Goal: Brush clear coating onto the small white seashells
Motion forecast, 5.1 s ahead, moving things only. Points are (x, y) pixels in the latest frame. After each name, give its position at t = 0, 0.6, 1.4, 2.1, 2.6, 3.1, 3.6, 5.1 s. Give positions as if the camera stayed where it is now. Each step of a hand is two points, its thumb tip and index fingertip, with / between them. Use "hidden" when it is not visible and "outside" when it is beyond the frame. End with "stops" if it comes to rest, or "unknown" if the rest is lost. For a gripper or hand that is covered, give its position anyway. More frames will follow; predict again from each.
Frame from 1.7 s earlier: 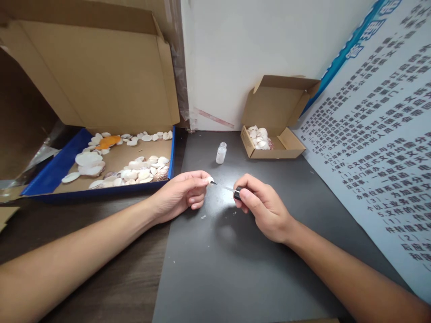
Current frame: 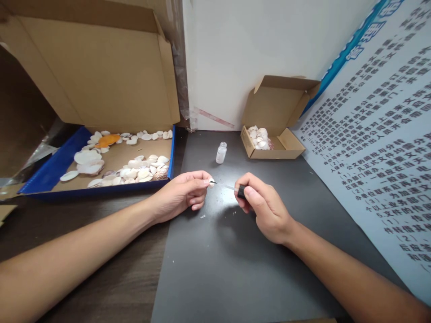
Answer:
small white seashell: (211, 181) (211, 181) (213, 185) (214, 189) stops
left hand: (214, 182)/(210, 186) (213, 182)/(209, 186) (217, 184)/(210, 188) (220, 189)/(212, 192) (219, 192)/(213, 194) stops
right hand: (241, 186)/(239, 199) (235, 188)/(236, 200) (238, 183)/(241, 199) (243, 179)/(245, 199) (242, 180)/(247, 198) (245, 177)/(248, 199) (246, 175)/(248, 197) (240, 188)/(239, 203)

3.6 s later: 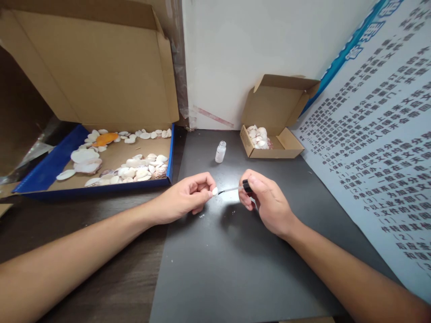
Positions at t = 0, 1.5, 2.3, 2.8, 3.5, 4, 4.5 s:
right hand: (246, 175)/(247, 196) (239, 187)/(238, 203) (234, 185)/(241, 199) (241, 179)/(244, 197) (244, 179)/(247, 199) (246, 182)/(247, 201) (243, 185)/(246, 203)

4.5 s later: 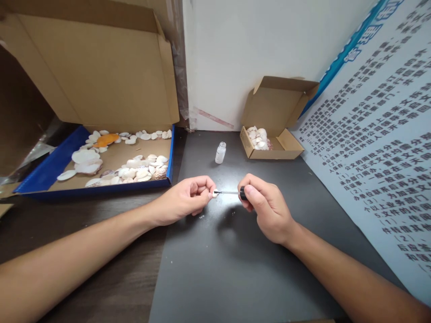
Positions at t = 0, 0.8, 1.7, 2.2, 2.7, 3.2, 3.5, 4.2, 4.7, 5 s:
right hand: (243, 186)/(245, 204) (242, 188)/(246, 204) (242, 189)/(245, 204) (239, 189)/(245, 204) (236, 192)/(242, 206) (236, 197)/(243, 209) stops

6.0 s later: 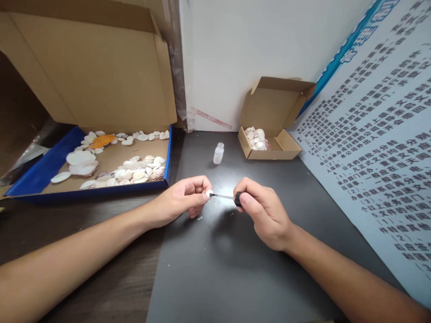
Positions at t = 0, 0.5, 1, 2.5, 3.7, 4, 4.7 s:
small white seashell: (209, 194) (210, 195) (211, 196) (212, 201) stops
left hand: (215, 196)/(206, 198) (219, 197)/(207, 199) (219, 201)/(207, 200) (219, 207)/(209, 207) stops

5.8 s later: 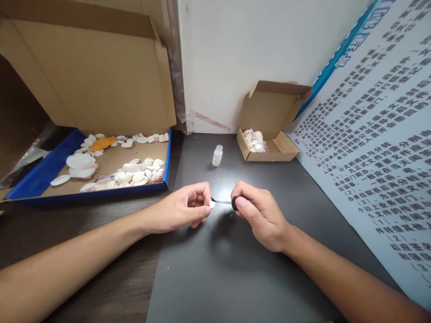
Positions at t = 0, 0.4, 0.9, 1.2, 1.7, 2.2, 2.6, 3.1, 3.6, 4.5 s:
small white seashell: (212, 205) (212, 204) (213, 201) (213, 201) (213, 202) (213, 206) (217, 213) (246, 232) (229, 213) (201, 181)
black-capped applicator brush: (233, 203) (233, 203) (235, 198) (233, 202) (233, 203) (232, 203) (233, 202) (240, 186) (239, 185) (230, 190)
left hand: (221, 210)/(205, 208) (217, 209)/(206, 208) (217, 207)/(207, 207) (217, 208)/(207, 208) (216, 206)/(208, 208) (214, 206)/(207, 209) (211, 202)/(209, 206) (230, 231)/(230, 231) (242, 238)/(244, 239) (206, 185)/(202, 185)
right hand: (234, 200)/(241, 214) (234, 199)/(240, 213) (235, 190)/(242, 208) (234, 198)/(241, 212) (232, 198)/(240, 212) (232, 199)/(240, 213) (233, 197)/(242, 213) (243, 177)/(246, 196) (242, 176)/(244, 193) (233, 183)/(233, 195)

